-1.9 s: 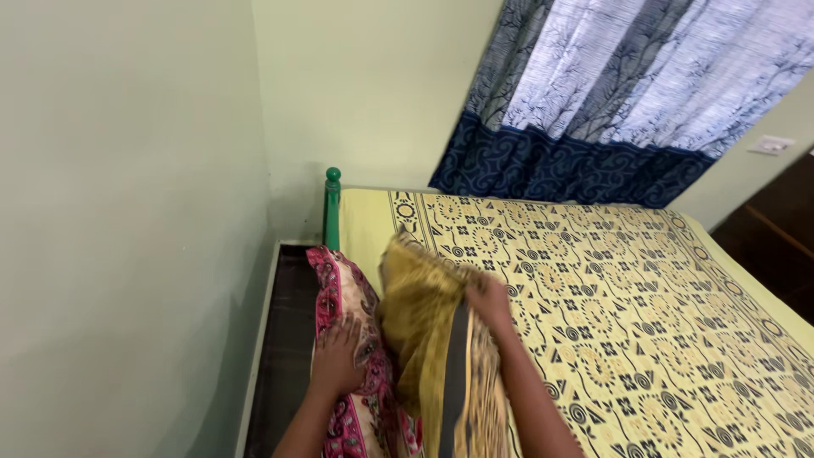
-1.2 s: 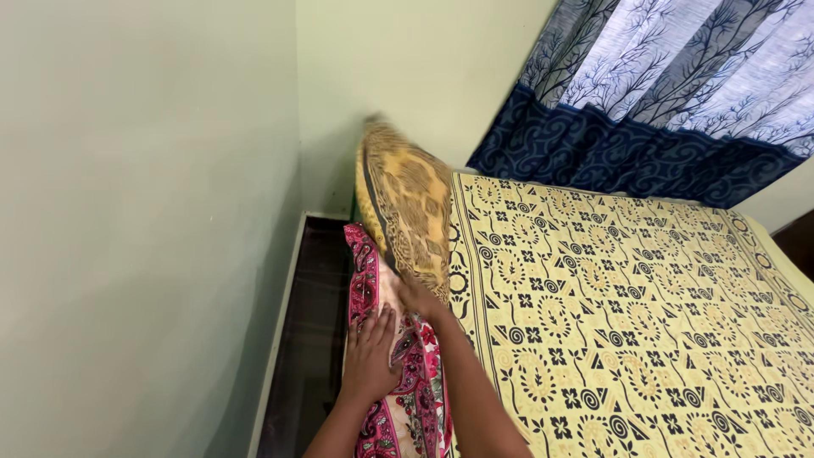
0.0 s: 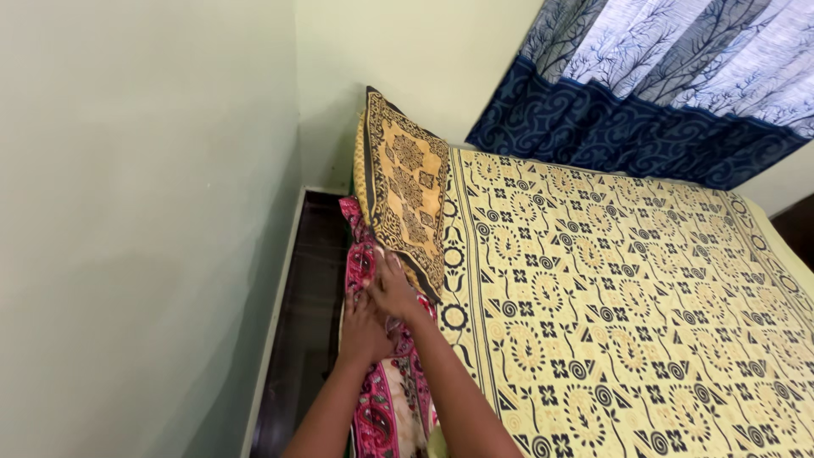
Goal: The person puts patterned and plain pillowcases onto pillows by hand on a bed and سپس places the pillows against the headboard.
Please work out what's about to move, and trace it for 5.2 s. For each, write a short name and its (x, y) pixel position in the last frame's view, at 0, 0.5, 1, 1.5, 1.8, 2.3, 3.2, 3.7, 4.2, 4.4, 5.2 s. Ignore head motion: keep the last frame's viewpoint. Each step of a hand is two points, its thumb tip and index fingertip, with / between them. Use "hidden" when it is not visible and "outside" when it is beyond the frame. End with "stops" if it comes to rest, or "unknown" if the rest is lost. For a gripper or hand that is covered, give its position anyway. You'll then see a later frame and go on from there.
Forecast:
pink paisley pillow: (384, 343) (380, 357) (386, 358) (386, 358) (391, 345) (395, 320) (389, 320) (398, 329) (396, 336) (392, 347) (392, 347)
left hand: (396, 326)/(389, 284) (384, 342)/(374, 294) (384, 391)/(373, 345) (381, 402)/(372, 371) (389, 360)/(380, 344) (402, 316)/(394, 261) (402, 320)/(394, 266) (405, 315)/(397, 264) (397, 320)/(388, 271) (393, 338)/(382, 293) outside/(382, 425)
right hand: (365, 282)/(378, 247) (416, 334)/(413, 313) (460, 374)/(459, 352) (459, 381)/(457, 356) (431, 346)/(439, 318) (407, 259)/(418, 235) (416, 210)/(422, 198) (405, 264)/(419, 235) (418, 317)/(425, 282) (453, 337)/(459, 307) (452, 410)/(451, 376)

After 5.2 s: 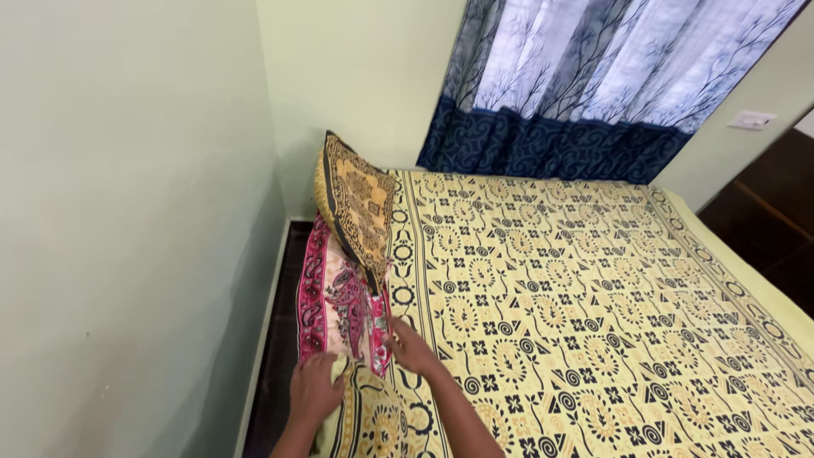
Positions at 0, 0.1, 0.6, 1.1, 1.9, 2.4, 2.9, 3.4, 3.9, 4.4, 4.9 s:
yellow and black patterned pillow: (366, 420) (365, 418) (374, 416) (378, 415) (353, 457) stops
left hand: (344, 378)/(334, 355) (340, 381)/(328, 351) (346, 379)/(331, 346) (350, 378)/(335, 346) (331, 390)/(304, 366) (341, 408)/(306, 376) (336, 437)/(292, 401) outside outside outside outside
right hand: (383, 334)/(385, 314) (376, 343)/(378, 322) (361, 338)/(367, 313) (363, 340)/(369, 317) (383, 339)/(380, 314) (364, 340)/(365, 310) (360, 372)/(354, 337) (400, 402)/(387, 362) (420, 440)/(398, 394) outside outside/(413, 455)

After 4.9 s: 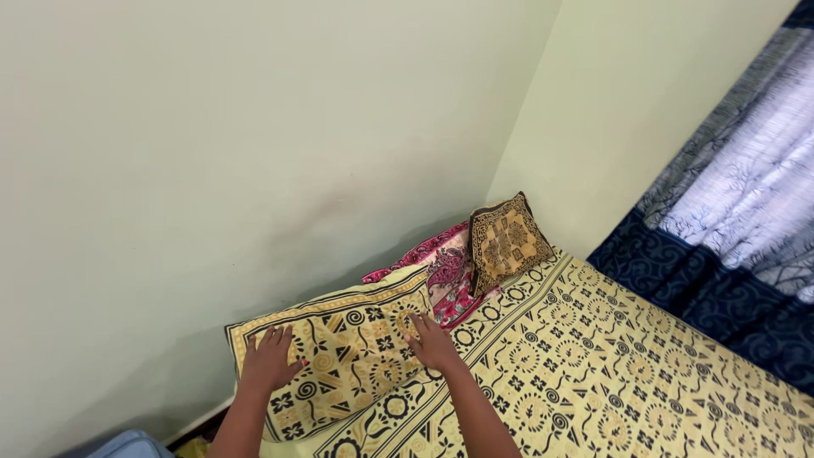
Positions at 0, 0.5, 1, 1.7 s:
right hand: (407, 337)/(412, 313) (411, 345)/(413, 314) (399, 332)/(401, 302) (403, 308)/(392, 290)

